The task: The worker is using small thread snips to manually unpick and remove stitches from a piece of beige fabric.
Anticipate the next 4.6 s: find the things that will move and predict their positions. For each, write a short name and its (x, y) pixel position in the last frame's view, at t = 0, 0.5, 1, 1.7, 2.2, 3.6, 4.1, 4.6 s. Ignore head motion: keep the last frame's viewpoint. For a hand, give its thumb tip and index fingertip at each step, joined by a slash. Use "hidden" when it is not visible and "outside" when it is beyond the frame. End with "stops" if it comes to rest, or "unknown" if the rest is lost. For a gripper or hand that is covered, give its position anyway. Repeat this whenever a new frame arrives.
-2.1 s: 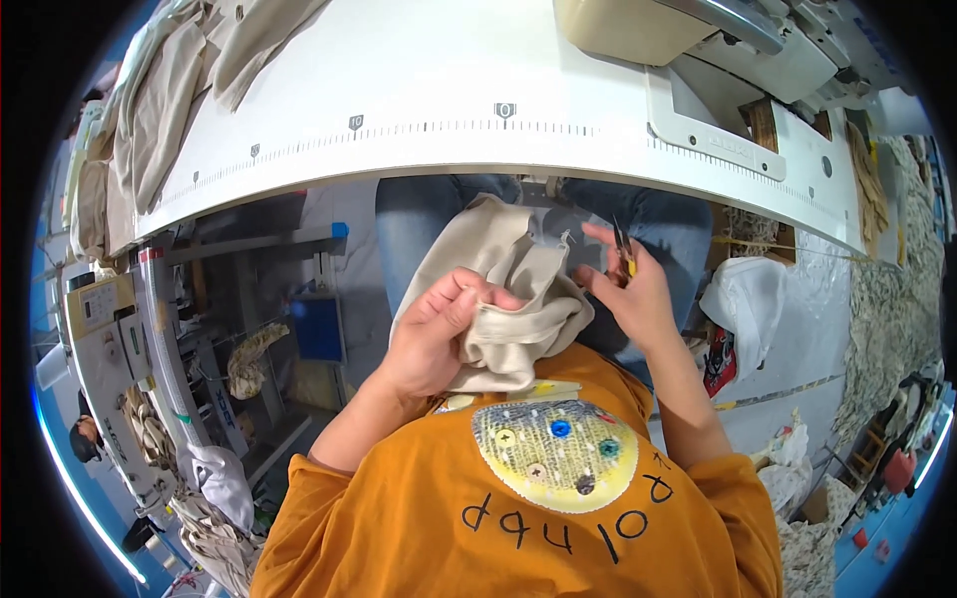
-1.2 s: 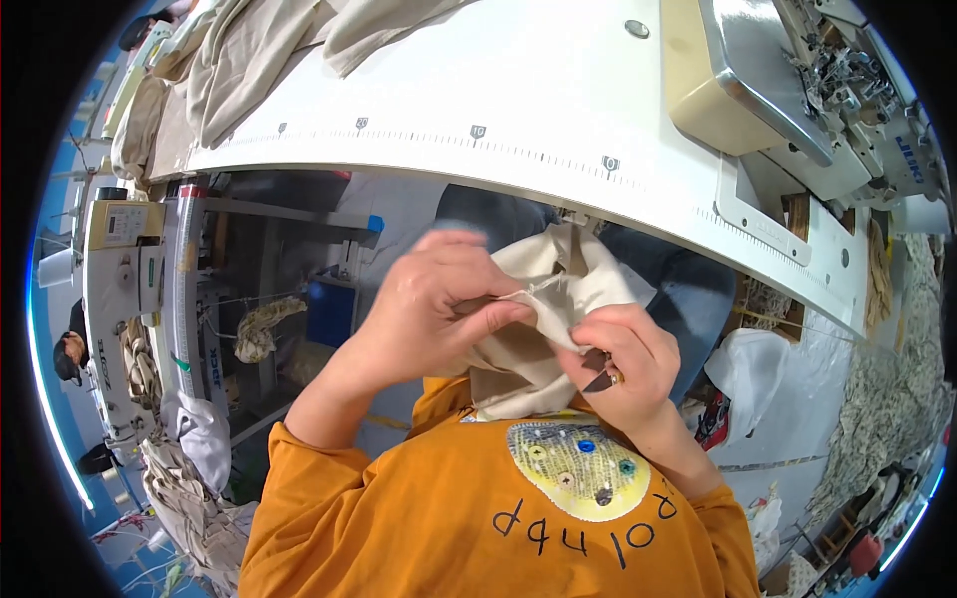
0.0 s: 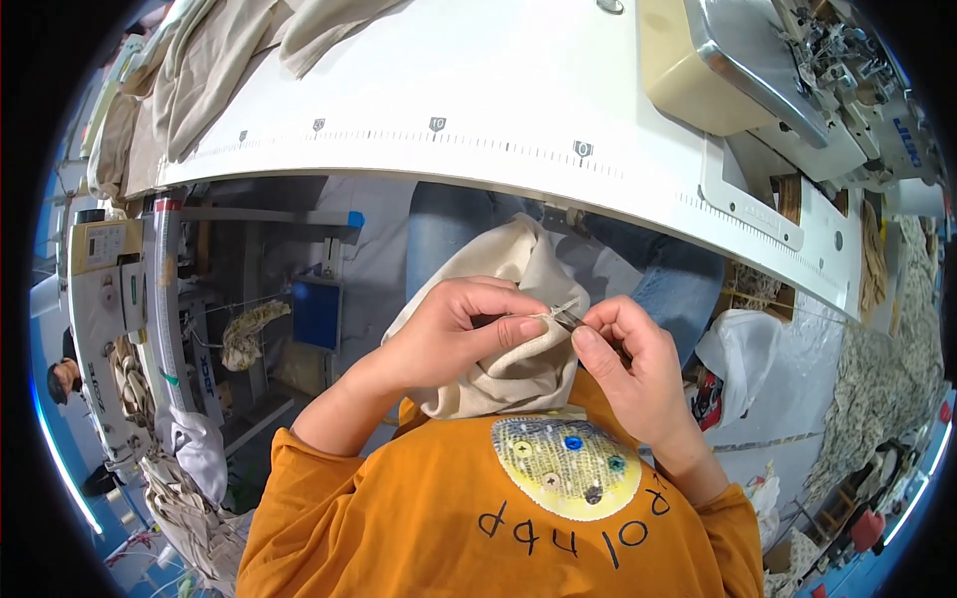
yellow-handled thread snips: (580, 329) (577, 324) (580, 356) (580, 355) (577, 344) hidden (584, 352) (603, 347)
left hand: (537, 330)/(550, 321) (541, 337)/(555, 325) (537, 319)/(549, 290) (539, 315)/(549, 288) (539, 316)/(549, 295) (546, 323)/(555, 301) (553, 328)/(564, 304) (549, 329)/(556, 298)
right hand: (577, 336)/(588, 337) (573, 327)/(585, 329) (600, 346)/(579, 358) (597, 345)/(582, 354) (589, 350)/(588, 355) unknown

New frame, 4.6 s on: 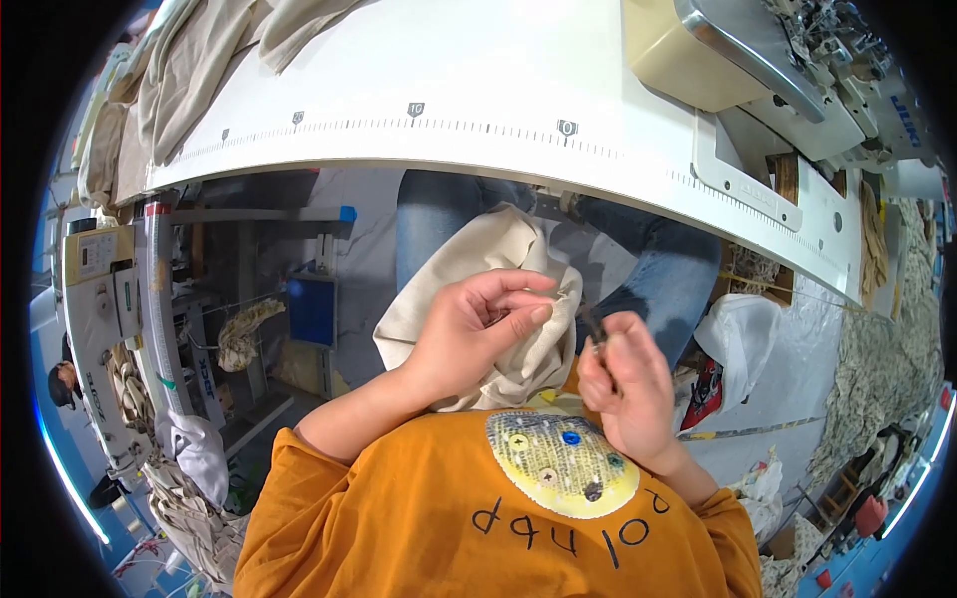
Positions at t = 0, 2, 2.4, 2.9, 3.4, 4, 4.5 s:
yellow-handled thread snips: (597, 333) (577, 347) (609, 365) (606, 333) (616, 321) (578, 343) (529, 411)
left hand: (540, 316)/(547, 284) (543, 320)/(552, 287) (549, 330)/(558, 297) (547, 332)/(554, 290) (530, 335)/(536, 325) (514, 327)/(527, 313) (524, 356)/(544, 341)
right hand: (616, 336)/(604, 335) (593, 343)/(584, 352) (630, 354)/(611, 351) (570, 334)/(576, 321) (586, 304)/(600, 305) (561, 345)/(572, 315) (542, 395)/(539, 370)

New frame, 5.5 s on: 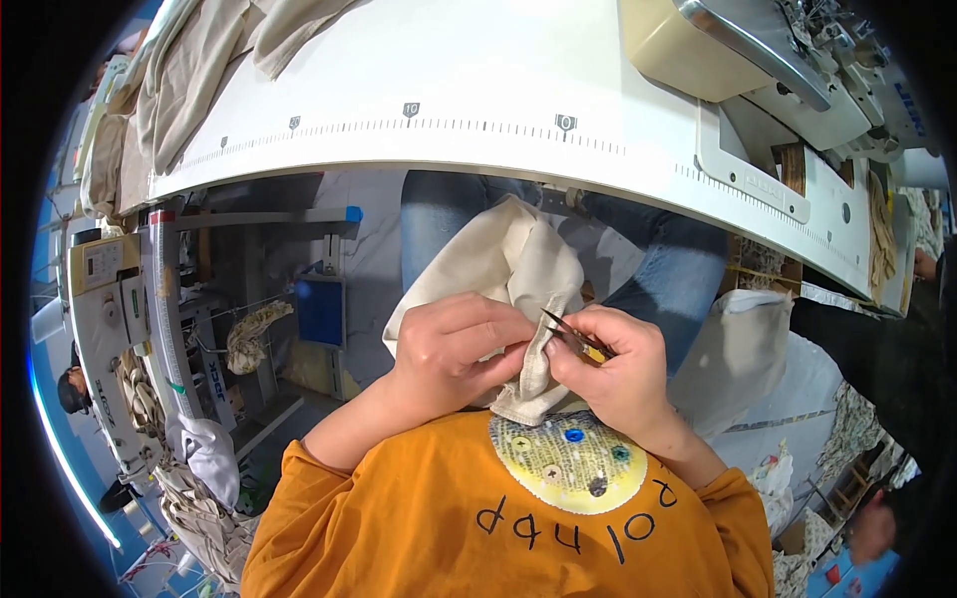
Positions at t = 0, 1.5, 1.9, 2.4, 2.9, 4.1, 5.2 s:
yellow-handled thread snips: (580, 338) (587, 355) (601, 358) (609, 329) (624, 314) (598, 353) (662, 372)
left hand: (523, 344)/(528, 330) (532, 342)/(540, 340) (537, 340)/(530, 348) (539, 344)/(533, 354) (551, 355)/(553, 340) unknown
right hand: (553, 351)/(561, 326) (561, 355)/(573, 347) (569, 355)/(582, 354) (568, 338)/(570, 341) (580, 313)/(585, 318) (582, 365)/(611, 341) (666, 350)/(644, 354)

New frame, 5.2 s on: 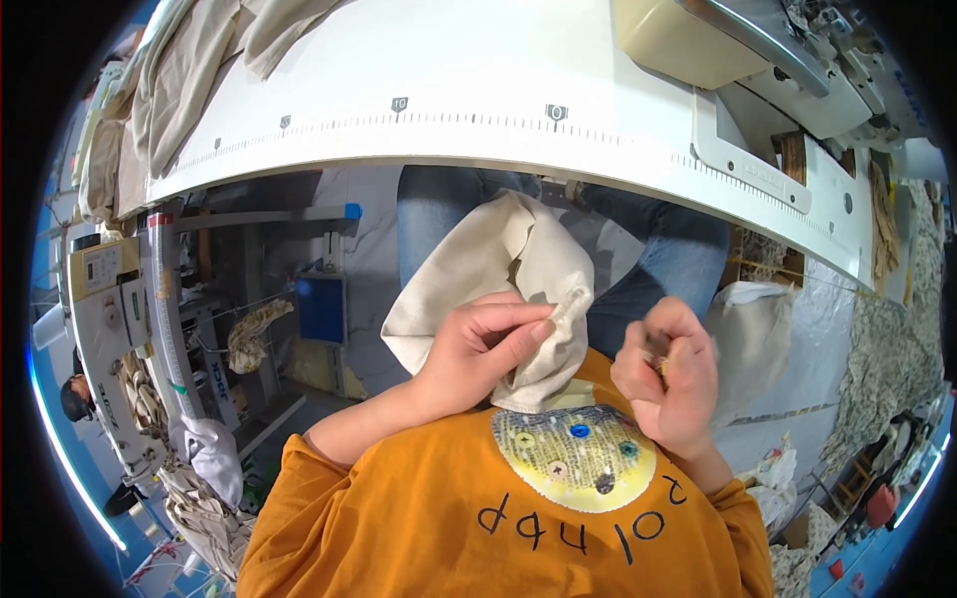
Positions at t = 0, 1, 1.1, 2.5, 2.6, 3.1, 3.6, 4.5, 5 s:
beige fabric piece: (501, 284) (501, 282) (502, 282) (506, 287) (508, 285) (512, 287) (515, 290) (518, 299) (520, 298)
yellow-handled thread snips: (661, 366) (589, 333) (590, 333) (632, 302) (656, 292) (751, 313) (661, 320) (651, 348) (701, 301)
left hand: (544, 335)/(558, 319) (548, 336)/(561, 315) (549, 337)/(562, 316) (549, 342)/(565, 325) (555, 345)/(571, 330) (550, 340)/(565, 334) (561, 367)/(568, 345) (570, 373)/(579, 364) (569, 378)/(584, 366)
right hand: (664, 343)/(642, 348) (604, 336)/(596, 341) (605, 335)/(596, 340) (580, 312)/(596, 300) (599, 308)/(613, 300) (724, 319)/(716, 305) (623, 314)/(622, 312) (624, 333)/(630, 334) (656, 333)/(661, 329)

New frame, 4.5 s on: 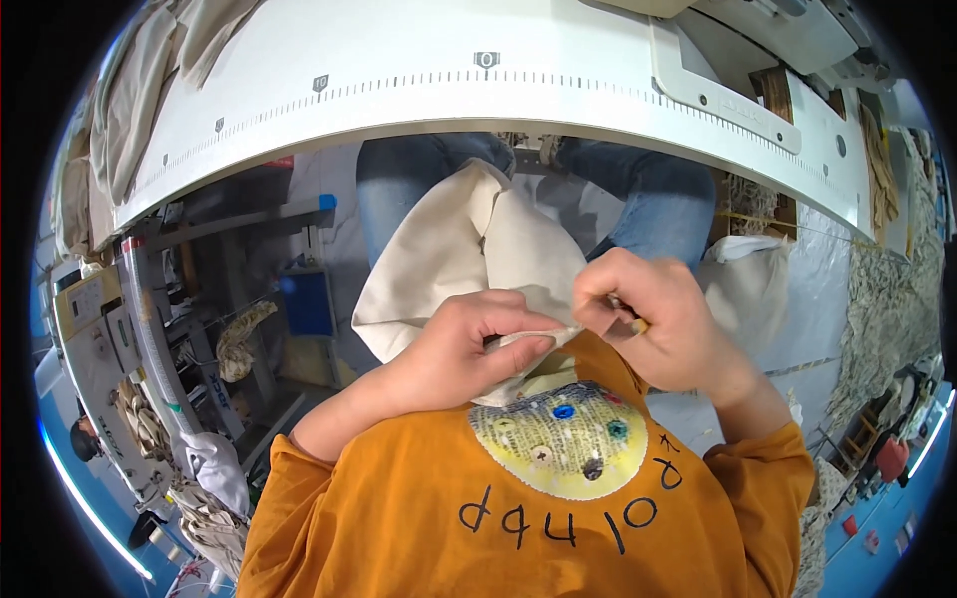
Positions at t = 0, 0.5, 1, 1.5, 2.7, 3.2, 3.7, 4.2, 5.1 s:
yellow-handled thread snips: (628, 315) (683, 257) (593, 392) (732, 301) (565, 341) (563, 344) (605, 330) (596, 315) (618, 278)
left hand: (544, 348)/(554, 337) (544, 353)/(560, 339) (543, 354)/(560, 343) (530, 340)/(548, 331) (515, 315)/(545, 299) (513, 316)/(547, 306) (517, 329)/(537, 295) (513, 346)/(536, 293) (501, 331)/(506, 309)
right hand: (595, 300)/(602, 301) (632, 298)/(638, 292) (587, 345)/(611, 336) (715, 301)/(721, 275) (576, 320)/(557, 367) (575, 323)/(557, 371) (558, 346)/(563, 343) (555, 329)/(560, 329) (564, 294)/(577, 295)

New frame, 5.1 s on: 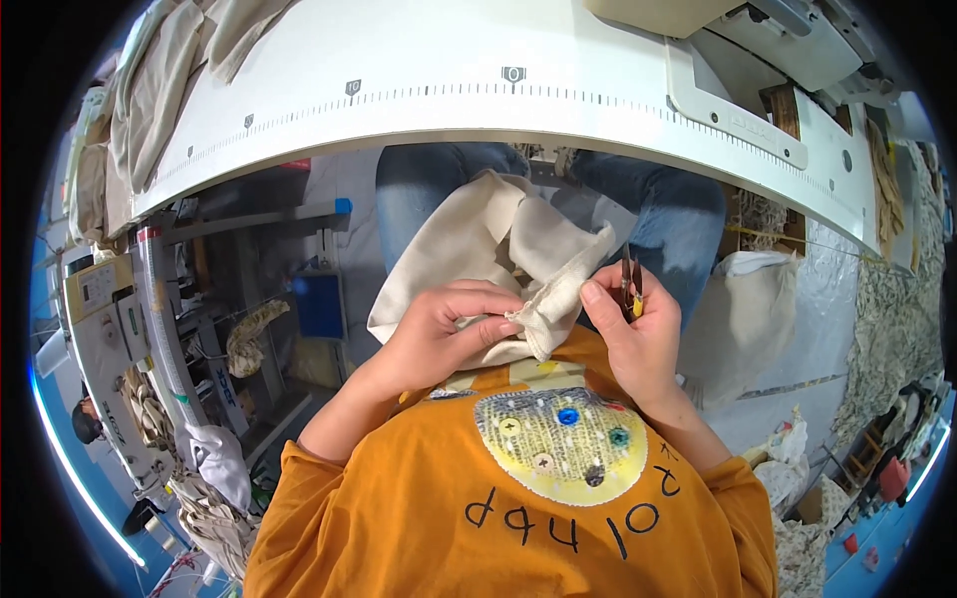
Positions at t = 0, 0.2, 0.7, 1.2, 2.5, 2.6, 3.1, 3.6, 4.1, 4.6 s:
beige fabric piece: (493, 269) (492, 260) (498, 254) (501, 260) (505, 269) (506, 269) (503, 263) (518, 263) (523, 278) (519, 275)
yellow-handled thread snips: (631, 286) (594, 323) (606, 317) (616, 348) (600, 343) (598, 342) (585, 331) (598, 344) (625, 328) (609, 370)
left hand: (517, 334)/(522, 313) (530, 318)/(528, 307) (533, 324)/(538, 315) (546, 335)/(537, 326) (541, 346)/(545, 331) (539, 342)/(545, 326) (537, 333)/(549, 322) (549, 341)/(548, 330) (552, 349)/(555, 341) (572, 338)/(576, 332)
right hand: (579, 299)/(592, 301) (547, 332)/(573, 307) (567, 330)/(577, 321) (568, 348)/(576, 334) (574, 349)/(578, 335) (576, 348)/(580, 334) (565, 341)/(577, 328) (576, 354)/(588, 337) (583, 351)/(592, 351) (629, 362)/(597, 396)

